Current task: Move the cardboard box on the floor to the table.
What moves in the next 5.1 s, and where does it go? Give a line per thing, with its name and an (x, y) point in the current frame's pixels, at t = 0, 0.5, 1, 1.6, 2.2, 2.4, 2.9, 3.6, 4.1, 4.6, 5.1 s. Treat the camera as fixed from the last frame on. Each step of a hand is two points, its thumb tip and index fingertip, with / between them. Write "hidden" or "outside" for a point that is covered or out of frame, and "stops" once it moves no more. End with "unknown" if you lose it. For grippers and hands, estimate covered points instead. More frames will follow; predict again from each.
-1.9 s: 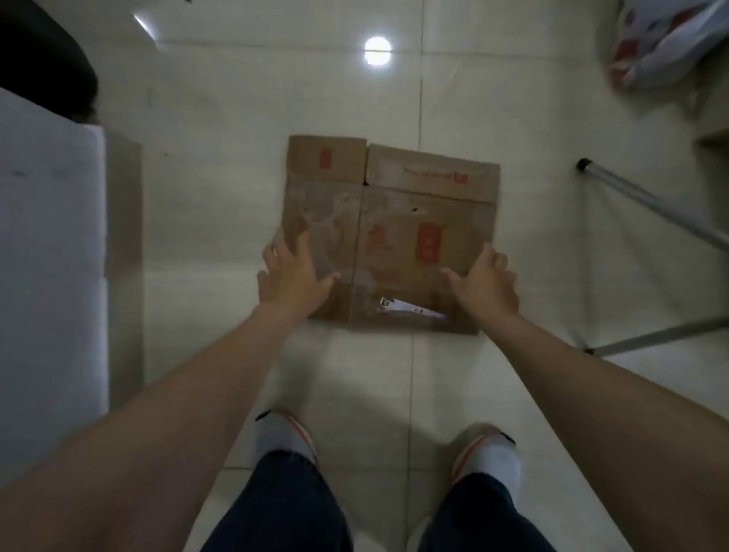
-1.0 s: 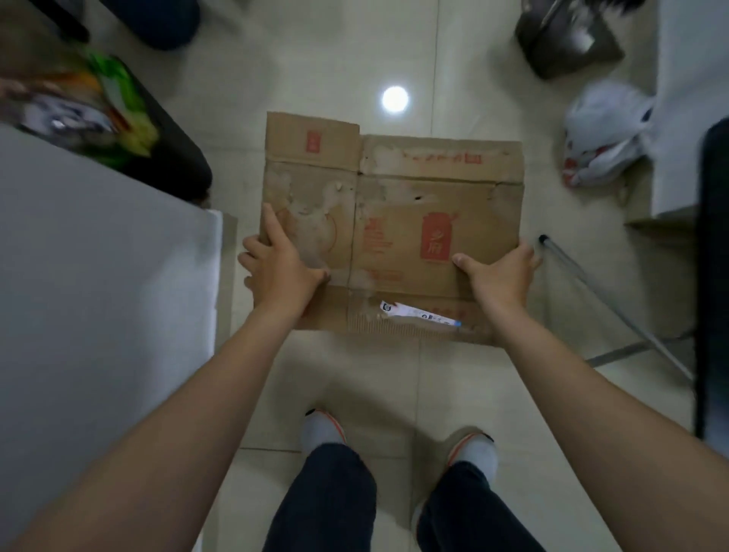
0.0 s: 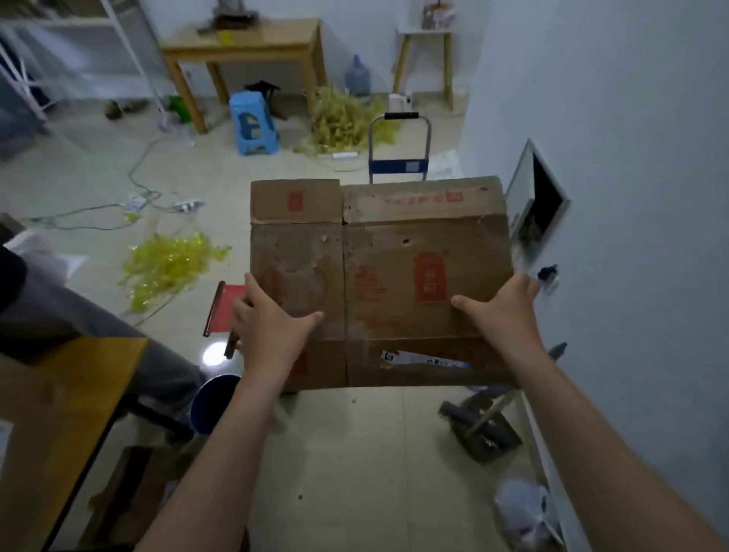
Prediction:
brown cardboard box with red print: (382, 282) (303, 146) (268, 75) (228, 37) (203, 12) (204, 13) (185, 0) outside outside (210, 2) (228, 5)
left hand: (321, 308)/(244, 272) (262, 165)/(202, 141) (236, 89)/(190, 70) (206, 50)/(166, 33) (184, 20)/(153, 6) (186, 20)/(158, 7) (170, 6)/outside outside outside (199, 4)/outside (218, 8)/(210, 3)
right hand: (452, 293)/(509, 266) (353, 152)/(392, 136) (305, 78)/(333, 68) (256, 38)/(276, 32) (226, 15)/(242, 10) (225, 15)/(240, 11) (204, 3)/outside (190, 0)/outside (200, 0)/(213, 0) (220, 3)/(232, 3) (237, 5)/(247, 4)

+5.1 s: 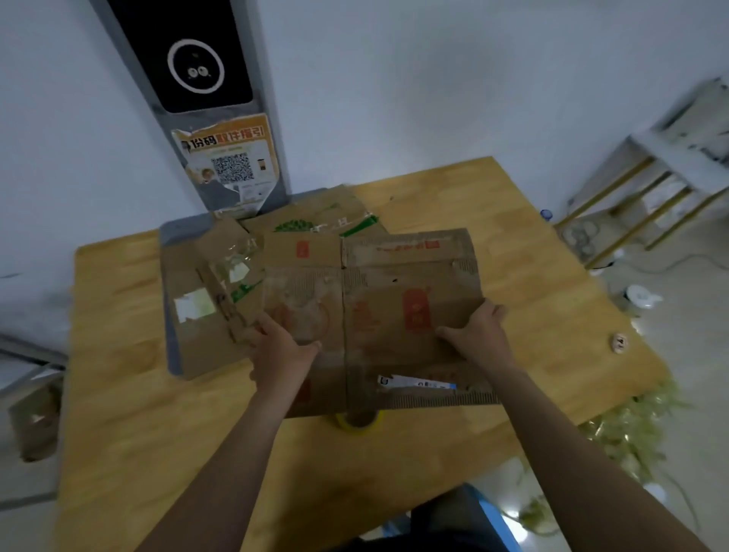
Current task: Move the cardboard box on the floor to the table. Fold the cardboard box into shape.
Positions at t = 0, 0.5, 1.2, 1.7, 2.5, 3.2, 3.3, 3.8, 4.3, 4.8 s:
brown cardboard box with red print: (374, 322) (416, 287) (456, 324) (456, 327) (462, 335) (480, 355) (479, 352) (495, 350) (522, 347) (500, 359)
left hand: (322, 339)/(254, 309) (378, 312)/(317, 297) (420, 352)/(360, 326) (436, 352)/(395, 330) (440, 354)/(413, 329) (448, 409)/(428, 370) (449, 406)/(430, 366) (458, 372)/(451, 362) (471, 345)/(461, 355) (436, 323)/(428, 295)
right hand: (435, 330)/(476, 309) (465, 289)/(494, 265) (506, 321)/(537, 298) (487, 332)/(507, 303) (462, 343)/(466, 311) (477, 395)/(470, 358) (480, 396)/(471, 360) (492, 380)/(487, 349) (505, 385)/(502, 353) (523, 350)/(517, 343)

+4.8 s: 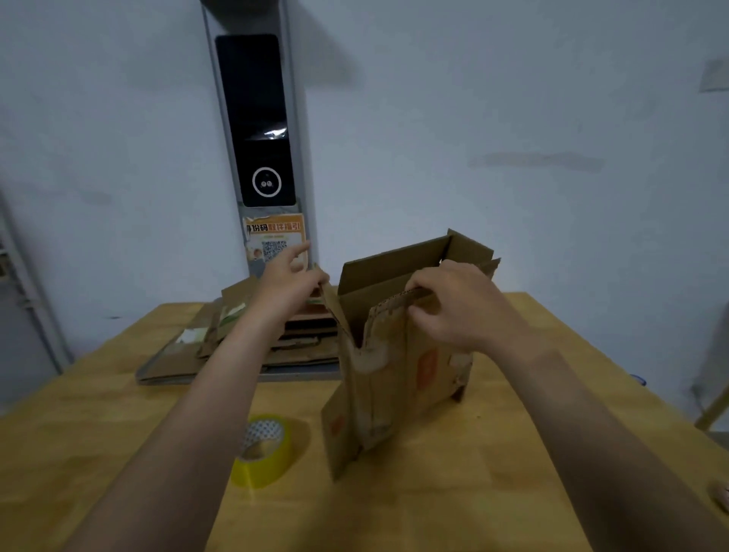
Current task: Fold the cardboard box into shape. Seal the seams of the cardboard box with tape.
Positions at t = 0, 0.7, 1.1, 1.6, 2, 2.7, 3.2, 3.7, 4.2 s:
brown cardboard box with red print: (404, 347) (412, 339) (420, 339) (428, 340) (415, 334) (412, 363) (413, 371) (410, 373) (408, 379)
left hand: (323, 272)/(319, 243) (355, 260)/(363, 260) (386, 289)/(377, 275) (349, 250)/(367, 273) (350, 308)/(356, 296) (361, 328)/(344, 305) (375, 329)/(363, 295) (327, 345)/(326, 343) (274, 440)/(285, 406)
right hand: (407, 303)/(404, 299) (429, 297)/(432, 299) (434, 298)/(434, 296) (401, 292)/(402, 287) (464, 268)/(490, 233) (481, 320)/(483, 309) (462, 331)/(443, 304) (433, 331)/(424, 323) (432, 335)/(426, 327)

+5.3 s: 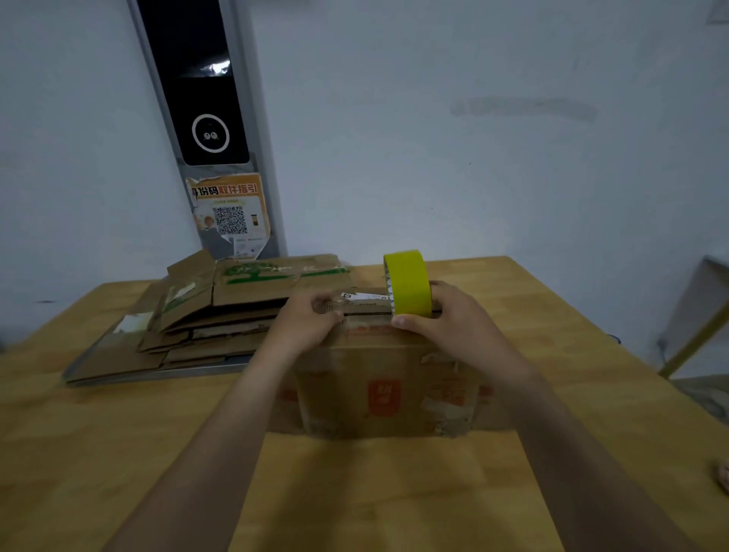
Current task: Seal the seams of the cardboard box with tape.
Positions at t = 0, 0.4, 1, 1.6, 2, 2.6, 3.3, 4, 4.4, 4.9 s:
brown cardboard box with red print: (385, 364) (385, 394) (373, 401) stops
yellow roll of packing tape: (408, 286) (405, 308) (383, 304) (385, 304) (382, 311) (376, 311) (420, 312) (377, 318) stops
left hand: (342, 309)/(335, 294) (329, 335)/(317, 319) (320, 331)/(331, 328) (342, 287)/(341, 322) (314, 289)/(312, 313) (310, 290)/(310, 312) (271, 293)/(279, 292) (231, 330)/(224, 346) (236, 347)/(233, 361) (262, 356)/(280, 370)
right hand: (390, 317)/(395, 306) (392, 327)/(398, 331) (402, 290)/(402, 291) (402, 295)/(402, 297) (403, 300)/(393, 286) (400, 304)/(393, 294) (446, 303)/(436, 279) (397, 313)/(397, 284) stops

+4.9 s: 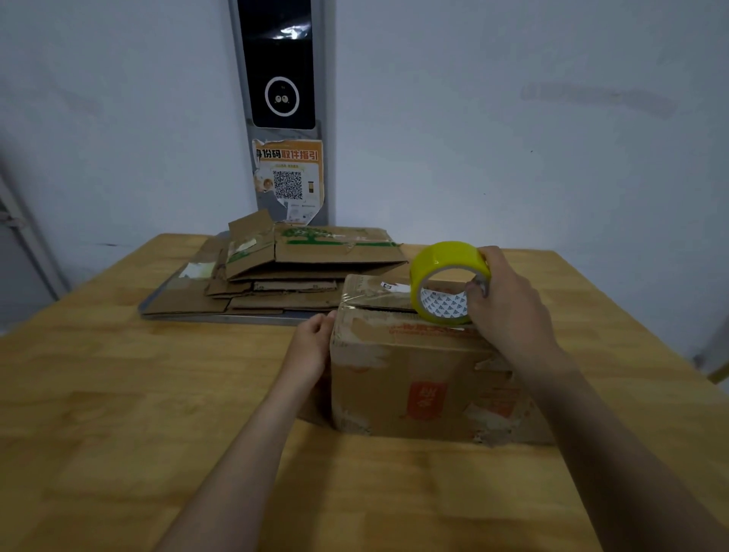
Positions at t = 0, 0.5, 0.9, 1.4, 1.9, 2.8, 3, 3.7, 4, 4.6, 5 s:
brown cardboard box with red print: (427, 364) (427, 362) (428, 364) (430, 364) (428, 364) (386, 368) (367, 368) (362, 367) stops
yellow roll of packing tape: (449, 283) (448, 283) (445, 281) (427, 281) (436, 279) (453, 284) (431, 283) (426, 283) (465, 284) (457, 287) (463, 286)
left hand: (334, 308)/(349, 323) (328, 319)/(329, 343) (382, 315)/(371, 284) (411, 331)/(394, 291) (422, 334)/(389, 289) (377, 332)/(340, 287) (360, 328)/(328, 288) (413, 336)/(377, 288) (411, 338)/(373, 290) (459, 343)/(424, 289) (452, 341)/(413, 290)
right hand: (473, 281)/(473, 258) (473, 282)/(474, 259) (472, 276)/(470, 253) (458, 271)/(434, 236) (458, 282)/(447, 243) (470, 285)/(470, 265) (452, 284)/(452, 262) (452, 273)/(450, 257) (499, 271)/(471, 243) (486, 287)/(466, 240) (497, 276)/(472, 242)

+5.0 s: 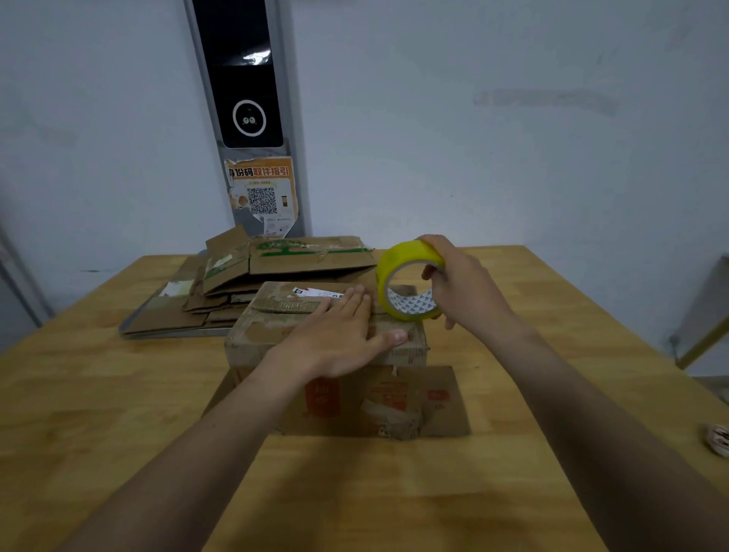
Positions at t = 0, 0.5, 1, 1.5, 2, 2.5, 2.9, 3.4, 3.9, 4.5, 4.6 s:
brown cardboard box with red print: (327, 362) (328, 363) (288, 367) (280, 365) (286, 369) (326, 388) (390, 419) (423, 344) (415, 314) stops
yellow roll of packing tape: (412, 281) (464, 321) (408, 335) (407, 339) (416, 362) (420, 458) (379, 522) (419, 403) (410, 361) (407, 370) (405, 375)
left hand: (401, 331)/(370, 289) (400, 334)/(365, 292) (371, 338)/(336, 293) (390, 346)/(365, 292) (387, 359)/(374, 299) (361, 411)/(374, 346) (355, 432)/(372, 375) (397, 339)/(410, 307) (388, 297)/(394, 281) (421, 323)/(421, 333) (418, 329)/(421, 341)
right hand: (442, 270)/(417, 241) (495, 322)/(467, 284) (432, 335)/(406, 298) (432, 341)/(411, 303) (406, 358)/(406, 308) (385, 335)/(366, 320) (415, 381)/(403, 363) (443, 311)/(430, 301) (403, 293)/(396, 275) (399, 310)/(394, 275) (399, 311)/(393, 276)

